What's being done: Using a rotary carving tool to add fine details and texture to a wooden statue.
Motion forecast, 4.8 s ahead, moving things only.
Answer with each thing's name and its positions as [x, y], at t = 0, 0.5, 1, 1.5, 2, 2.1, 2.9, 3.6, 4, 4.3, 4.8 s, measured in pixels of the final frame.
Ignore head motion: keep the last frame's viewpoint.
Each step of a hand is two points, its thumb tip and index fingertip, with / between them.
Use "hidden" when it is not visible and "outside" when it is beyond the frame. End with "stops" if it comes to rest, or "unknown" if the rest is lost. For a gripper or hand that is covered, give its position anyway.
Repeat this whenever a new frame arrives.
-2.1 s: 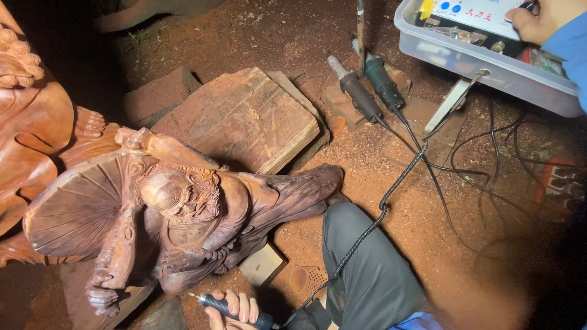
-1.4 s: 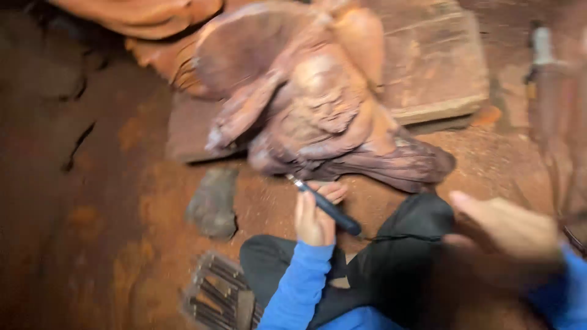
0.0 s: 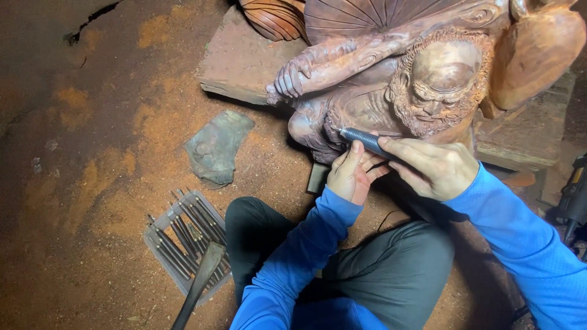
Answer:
black rotary carving handpiece: [378, 147] [378, 145] [375, 141] [372, 139] [375, 140] [375, 140] [377, 141] [377, 141] [378, 167] [350, 160] [349, 162]
left hand: [359, 141]/[374, 136] [356, 142]/[375, 135] [357, 134]/[373, 127] [354, 132]/[370, 125] [359, 133]/[373, 132] [358, 134]/[373, 134] [357, 138]/[373, 140] [356, 135]/[376, 134] [366, 154]/[367, 153] [344, 140]/[356, 143] [344, 143]/[353, 141]
right hand: [390, 162]/[377, 146] [397, 163]/[385, 141] [385, 160]/[376, 142] [383, 156]/[373, 139] [391, 157]/[379, 140] [393, 157]/[380, 138] [399, 156]/[383, 134] [398, 155]/[383, 133] [371, 183]/[374, 150] [346, 182]/[357, 146] [345, 184]/[355, 150]

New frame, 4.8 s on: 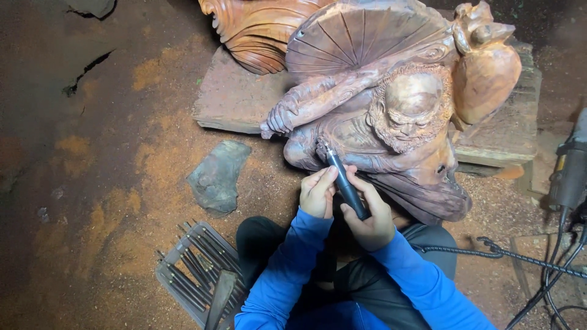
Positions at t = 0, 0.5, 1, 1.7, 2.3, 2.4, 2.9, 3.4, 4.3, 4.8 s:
black rotary carving handpiece: [345, 183] [343, 186] [367, 183] [367, 164] [361, 181] [360, 181] [384, 205] [402, 195] [386, 185] [385, 185]
left hand: [338, 167]/[346, 164] [338, 168]/[347, 166] [357, 169]/[368, 166] [353, 154]/[364, 155] [350, 171]/[358, 162] [350, 170]/[356, 161] [363, 189]/[370, 182] [363, 175]/[374, 163] [344, 169]/[356, 157] [343, 169]/[356, 157]
right hand: [345, 204]/[349, 172] [342, 207]/[348, 175] [363, 202]/[364, 169] [374, 177]/[362, 159] [363, 193]/[354, 172] [363, 192]/[353, 172] [400, 237]/[403, 218] [397, 193]/[386, 169] [381, 172]/[374, 162] [379, 172]/[374, 160]

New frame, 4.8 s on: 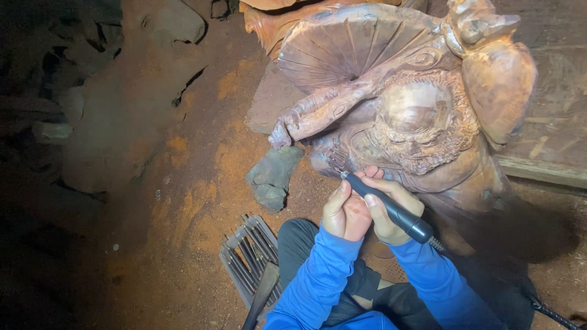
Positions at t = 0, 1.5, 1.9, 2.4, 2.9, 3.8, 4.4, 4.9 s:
right hand: [370, 191]/[365, 178] [370, 192]/[364, 180] [370, 190]/[364, 180] [373, 190]/[369, 178] [374, 189]/[371, 176] [368, 209]/[371, 185] [372, 204]/[371, 184] [374, 203]/[372, 183]

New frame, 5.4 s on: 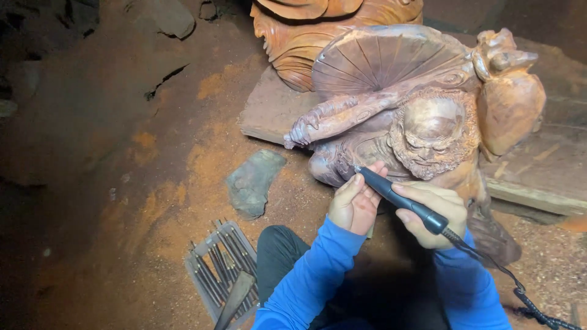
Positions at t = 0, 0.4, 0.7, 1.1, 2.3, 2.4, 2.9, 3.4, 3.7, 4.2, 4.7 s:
right hand: [397, 208]/[395, 188] [390, 201]/[388, 185] [388, 199]/[387, 183] [389, 198]/[389, 184] [390, 198]/[389, 185] [390, 198]/[390, 185] [390, 197]/[390, 183] stops

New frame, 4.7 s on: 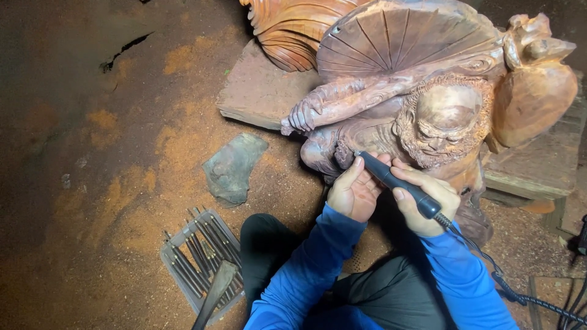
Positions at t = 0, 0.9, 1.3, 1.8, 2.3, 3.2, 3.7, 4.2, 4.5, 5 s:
black rotary carving handpiece: [399, 184] [394, 238] [291, 219] [302, 202] [274, 191] [277, 196] [286, 201] [285, 199] [288, 198] [307, 205]
left hand: [360, 156]/[376, 151] [354, 194]/[377, 174] [280, 163]/[312, 137] [312, 161]/[330, 148] [284, 141]/[296, 135] [278, 145]/[272, 165] [289, 152]/[287, 168] [291, 149]/[286, 166] [293, 149]/[289, 164] [315, 156]/[312, 165]
right hand: [393, 187]/[394, 173] [363, 232]/[373, 189] [258, 179]/[270, 157] [245, 152]/[260, 137] [247, 150]/[262, 136] [264, 166]/[270, 141] [268, 167]/[273, 142] [268, 163]/[273, 137] [269, 162]/[273, 136] [273, 161]/[278, 135]

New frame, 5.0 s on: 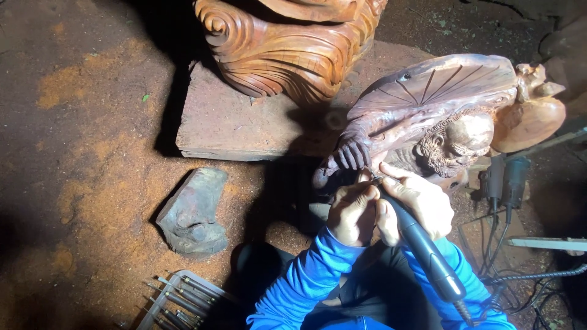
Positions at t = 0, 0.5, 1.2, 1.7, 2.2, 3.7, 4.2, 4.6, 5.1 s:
black rotary carving handpiece: [420, 244] [419, 244] outside outside outside [586, 329] outside [514, 300] [467, 232]
left hand: [375, 189]/[377, 198] [376, 190]/[376, 202] [331, 173]/[326, 147] [372, 168]/[356, 115] [339, 198]/[331, 183] unknown
right hand: [379, 211]/[382, 184] [380, 206]/[383, 179] outside outside outside [567, 317]/[562, 292] [546, 317]/[564, 301] [493, 298]/[526, 279] [454, 246]/[467, 200]

